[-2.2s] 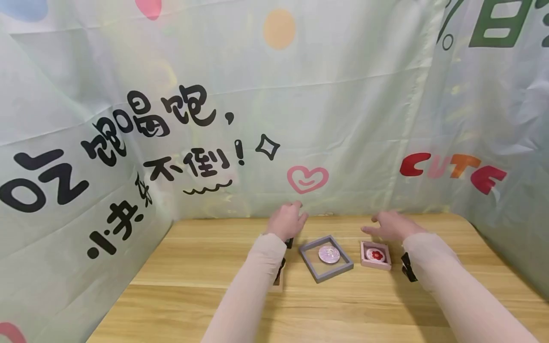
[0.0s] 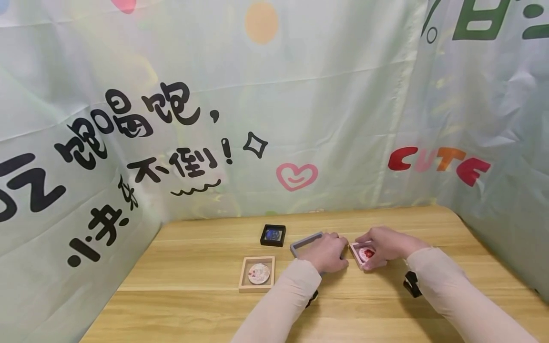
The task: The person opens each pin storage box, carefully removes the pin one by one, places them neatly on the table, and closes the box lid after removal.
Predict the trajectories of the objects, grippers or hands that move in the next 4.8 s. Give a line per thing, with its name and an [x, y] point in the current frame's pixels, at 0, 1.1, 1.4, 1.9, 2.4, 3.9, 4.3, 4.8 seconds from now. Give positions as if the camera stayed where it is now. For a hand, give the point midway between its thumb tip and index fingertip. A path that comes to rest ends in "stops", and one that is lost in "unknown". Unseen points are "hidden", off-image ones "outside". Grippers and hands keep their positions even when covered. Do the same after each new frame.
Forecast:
pink square display box with clear hinged lid: [366, 254] [367, 255] [367, 255] [368, 260] [367, 265] [364, 277] [360, 282] [351, 285]
round white pin with red flower: [366, 254] [367, 254] [368, 255] [369, 260] [368, 266] [364, 277] [361, 282] [352, 285]
left hand: [353, 257] [354, 256] [353, 259] [352, 265] [352, 269] [351, 283] [346, 288] [338, 295]
right hand: [366, 256] [373, 266] [374, 269] [378, 275] [378, 282] [375, 294] [371, 298] [360, 295]

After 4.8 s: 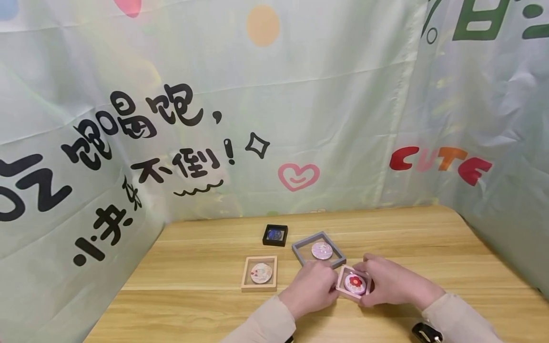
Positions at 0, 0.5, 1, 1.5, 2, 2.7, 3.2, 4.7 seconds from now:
pink square display box with clear hinged lid: [353, 284] [348, 283] [341, 280] [335, 282] [330, 284] [323, 283] stops
round white pin with red flower: [354, 284] [349, 282] [342, 279] [336, 280] [331, 283] [323, 282] stops
left hand: [340, 294] [339, 297] [334, 293] [333, 286] [329, 286] [323, 288] stops
right hand: [362, 294] [356, 288] [349, 284] [344, 284] [338, 287] [329, 285] [325, 289] [321, 290]

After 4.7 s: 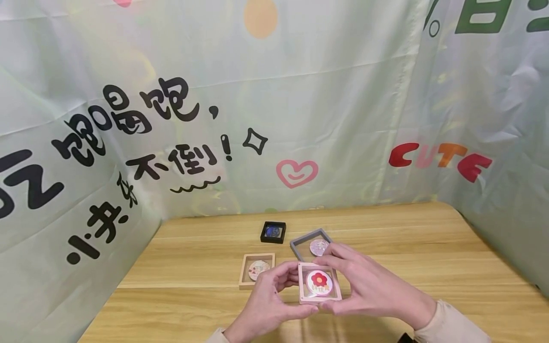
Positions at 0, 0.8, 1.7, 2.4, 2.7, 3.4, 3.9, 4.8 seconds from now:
right hand: [320, 289] [323, 290] [322, 280] [323, 267] [326, 267] [328, 260] [331, 260] [337, 252]

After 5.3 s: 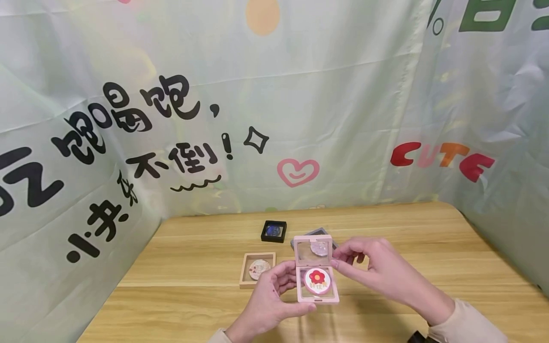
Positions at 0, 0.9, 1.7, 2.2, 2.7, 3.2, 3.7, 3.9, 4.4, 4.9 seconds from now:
round white pin with red flower: [317, 280] [318, 281] [319, 281] [318, 282] [316, 283] [315, 284] [315, 285] [316, 283] [321, 282] [330, 281]
right hand: [337, 265] [342, 261] [323, 281] [314, 282] [314, 288] [312, 288] [314, 289] [315, 289] [320, 287] [328, 287]

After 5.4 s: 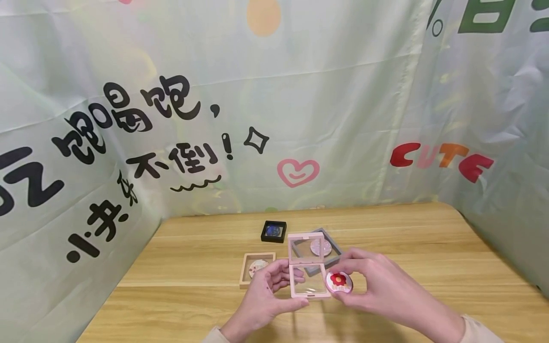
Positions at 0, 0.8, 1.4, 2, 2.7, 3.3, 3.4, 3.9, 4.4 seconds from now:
round white pin with red flower: [339, 282] [351, 287] [362, 298] [367, 305] [369, 308] [370, 311] stops
right hand: [338, 288] [350, 295] [360, 306] [365, 312] [367, 314] [368, 319] stops

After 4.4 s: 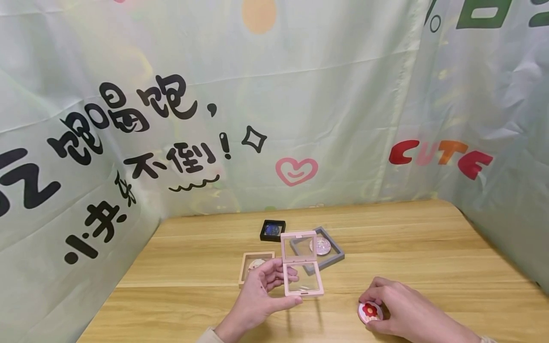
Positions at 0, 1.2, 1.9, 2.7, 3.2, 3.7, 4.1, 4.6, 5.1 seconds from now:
pink square display box with clear hinged lid: [301, 264] [305, 266] [316, 279] [319, 285] [316, 288] [314, 288] [312, 285] [312, 281] [313, 279]
left hand: [301, 283] [305, 285] [315, 296] [320, 299] [315, 296] [312, 292] [311, 289] [311, 285] [309, 282]
right hand: [368, 319] [361, 296] [340, 261] [337, 263] [334, 268] [330, 269] [329, 276] stops

